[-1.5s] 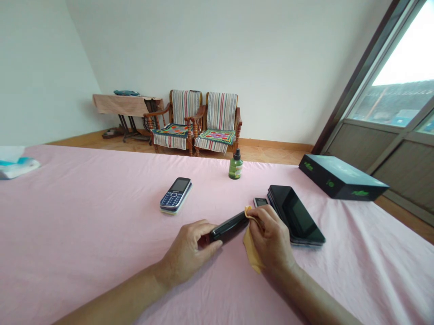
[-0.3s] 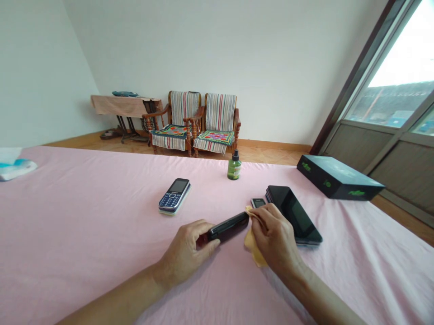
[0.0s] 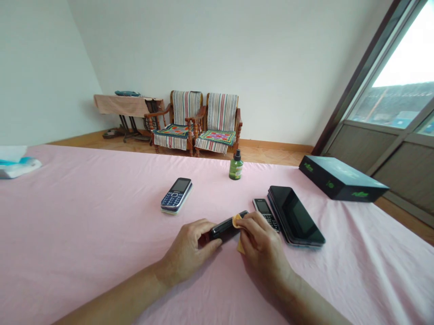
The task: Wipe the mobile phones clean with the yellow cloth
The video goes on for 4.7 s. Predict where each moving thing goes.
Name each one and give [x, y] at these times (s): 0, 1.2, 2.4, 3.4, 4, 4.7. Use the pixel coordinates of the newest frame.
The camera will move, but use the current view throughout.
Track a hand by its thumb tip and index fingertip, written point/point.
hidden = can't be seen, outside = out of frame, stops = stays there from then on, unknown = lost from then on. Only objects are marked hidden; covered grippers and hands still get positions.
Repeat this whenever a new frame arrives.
yellow cloth: [239, 233] [213, 244] [215, 239] [248, 253] [253, 255] [243, 263]
left hand: [221, 240]/[223, 241] [222, 244]/[227, 244] [221, 244]/[214, 254] [217, 234]/[217, 235] [216, 229]/[216, 231] [219, 235]/[224, 230]
right hand: [244, 230]/[232, 227] [220, 253]/[207, 253] [221, 249]/[207, 240] [247, 222]/[243, 233] [242, 220]/[236, 224] [234, 231]/[232, 228]

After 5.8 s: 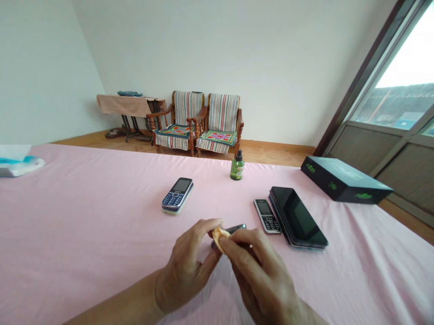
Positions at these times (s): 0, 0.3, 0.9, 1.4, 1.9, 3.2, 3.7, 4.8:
black touchscreen phone: [231, 234] [225, 237] [228, 233] [229, 238] [232, 237] [229, 235] [224, 230] [211, 225]
yellow cloth: [220, 237] [235, 267] [236, 255] [237, 254] [246, 247] [238, 265] [242, 261] [231, 273]
left hand: [217, 242]/[219, 222] [220, 246]/[225, 231] [219, 243]/[229, 235] [222, 244]/[229, 233] [221, 246]/[231, 237] [223, 249]/[235, 236] [214, 229]/[219, 226] [202, 215]/[204, 213]
right hand: [236, 257]/[217, 240] [241, 249]/[227, 229] [243, 244]/[227, 229] [246, 241]/[231, 227] [257, 231]/[244, 222] [244, 244]/[230, 240] [248, 230]/[238, 223] [231, 238]/[228, 253]

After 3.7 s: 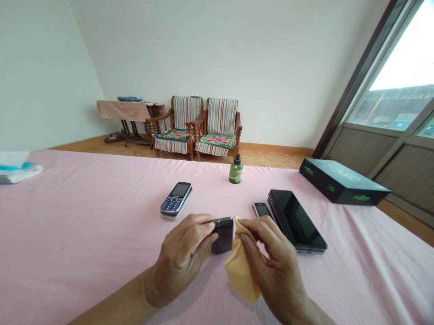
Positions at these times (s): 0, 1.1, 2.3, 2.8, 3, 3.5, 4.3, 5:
black touchscreen phone: [222, 235] [210, 230] [213, 228] [221, 226] [221, 231] [222, 234] [223, 229] [224, 244]
yellow cloth: [241, 266] [230, 278] [238, 279] [251, 262] [252, 261] [245, 257] [252, 251] [245, 266]
left hand: [213, 234]/[218, 231] [201, 220]/[203, 218] [196, 220]/[196, 218] [204, 227]/[208, 206] [206, 225]/[209, 220] [209, 231]/[208, 234] [211, 232]/[214, 223] [222, 255]/[217, 216]
right hand: [247, 234]/[237, 227] [231, 242]/[227, 258] [234, 247]/[226, 250] [246, 228]/[241, 232] [245, 228]/[242, 236] [248, 222]/[244, 229] [255, 217]/[252, 224] [241, 232]/[236, 239]

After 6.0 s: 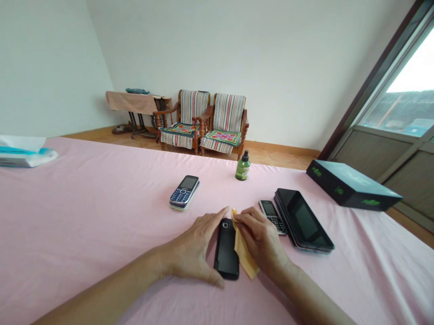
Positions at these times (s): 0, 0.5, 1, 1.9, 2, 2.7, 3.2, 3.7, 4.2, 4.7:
black touchscreen phone: [227, 249] [231, 254] [230, 254] [230, 251] [231, 244] [232, 255] [230, 255] [232, 252] [233, 245] [234, 241]
yellow cloth: [244, 251] [234, 249] [242, 262] [237, 278] [232, 281] [235, 243] [235, 253] [234, 237] [220, 268] [232, 261]
left hand: [222, 289]/[228, 208] [231, 294]/[227, 203] [231, 293]/[229, 205] [233, 296]/[232, 208] [234, 299]/[232, 208] [232, 298]/[227, 204] [234, 299]/[228, 204] [235, 295]/[227, 203] [229, 295]/[238, 224] [225, 279]/[237, 223]
right hand: [239, 223]/[229, 222] [233, 236]/[226, 242] [234, 233]/[228, 241] [229, 256]/[217, 266] [227, 271]/[216, 280] [232, 231]/[220, 225] [231, 244]/[217, 237] [240, 246]/[225, 239] [232, 281]/[216, 280] [232, 277]/[226, 290]

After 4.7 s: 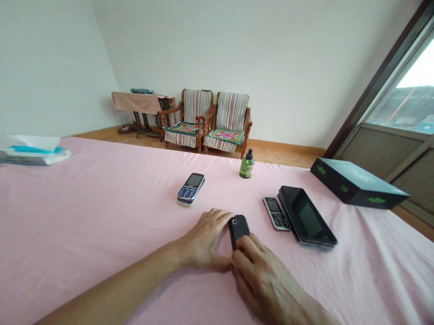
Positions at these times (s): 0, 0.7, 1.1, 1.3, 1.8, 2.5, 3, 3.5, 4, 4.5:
black touchscreen phone: [239, 235] [240, 244] [237, 245] [238, 243] [241, 243] [240, 242] [241, 244] [239, 238] [239, 232] [241, 245]
yellow cloth: [238, 253] [253, 245] [246, 250] [249, 255] [249, 227] [240, 258] [237, 222] [233, 262] [229, 260] [240, 224]
left hand: [231, 270]/[242, 218] [243, 284]/[245, 218] [241, 283]/[241, 211] [242, 281]/[241, 210] [242, 281]/[240, 211] [241, 281]/[239, 208] [242, 280]/[234, 201] [239, 278]/[243, 220] [231, 276]/[245, 224] [237, 278]/[242, 219]
right hand: [237, 268]/[232, 279] [249, 220]/[246, 228] [245, 235]/[235, 236] [244, 269]/[234, 251] [258, 237]/[241, 231] [250, 270]/[232, 263] [245, 229]/[227, 220] [242, 268]/[225, 266] [235, 262]/[233, 274] [250, 234]/[234, 229]

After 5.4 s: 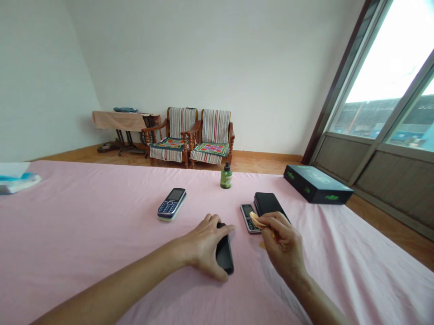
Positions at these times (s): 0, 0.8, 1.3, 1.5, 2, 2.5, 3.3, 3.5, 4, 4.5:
black touchscreen phone: [224, 249] [225, 243] [252, 213] [253, 215] [254, 216] [253, 215] stops
yellow cloth: [257, 222] [267, 218] [271, 216] [271, 215] [270, 215] [272, 214] [268, 215] [260, 221] [248, 229] [248, 229]
blue and silver keypad phone: [172, 202] [172, 202] [172, 202] [172, 202] [172, 202] [172, 202] [172, 202] [172, 202] [173, 201] [199, 230]
left hand: [224, 286]/[237, 231] [228, 273]/[226, 213] [260, 233]/[250, 193] [258, 239]/[251, 193] [254, 240]/[253, 194] [256, 239]/[247, 191] [254, 237]/[247, 190] [243, 225]/[238, 188] [176, 207]/[173, 192] [199, 235]/[202, 210]
right hand: [264, 225]/[255, 224] [275, 221]/[266, 219] [280, 219]/[270, 216] [279, 219]/[271, 215] [279, 219]/[270, 216] [281, 218]/[272, 215] [276, 219]/[268, 218] [266, 226]/[257, 223] [256, 232]/[246, 234] [257, 233]/[247, 235]

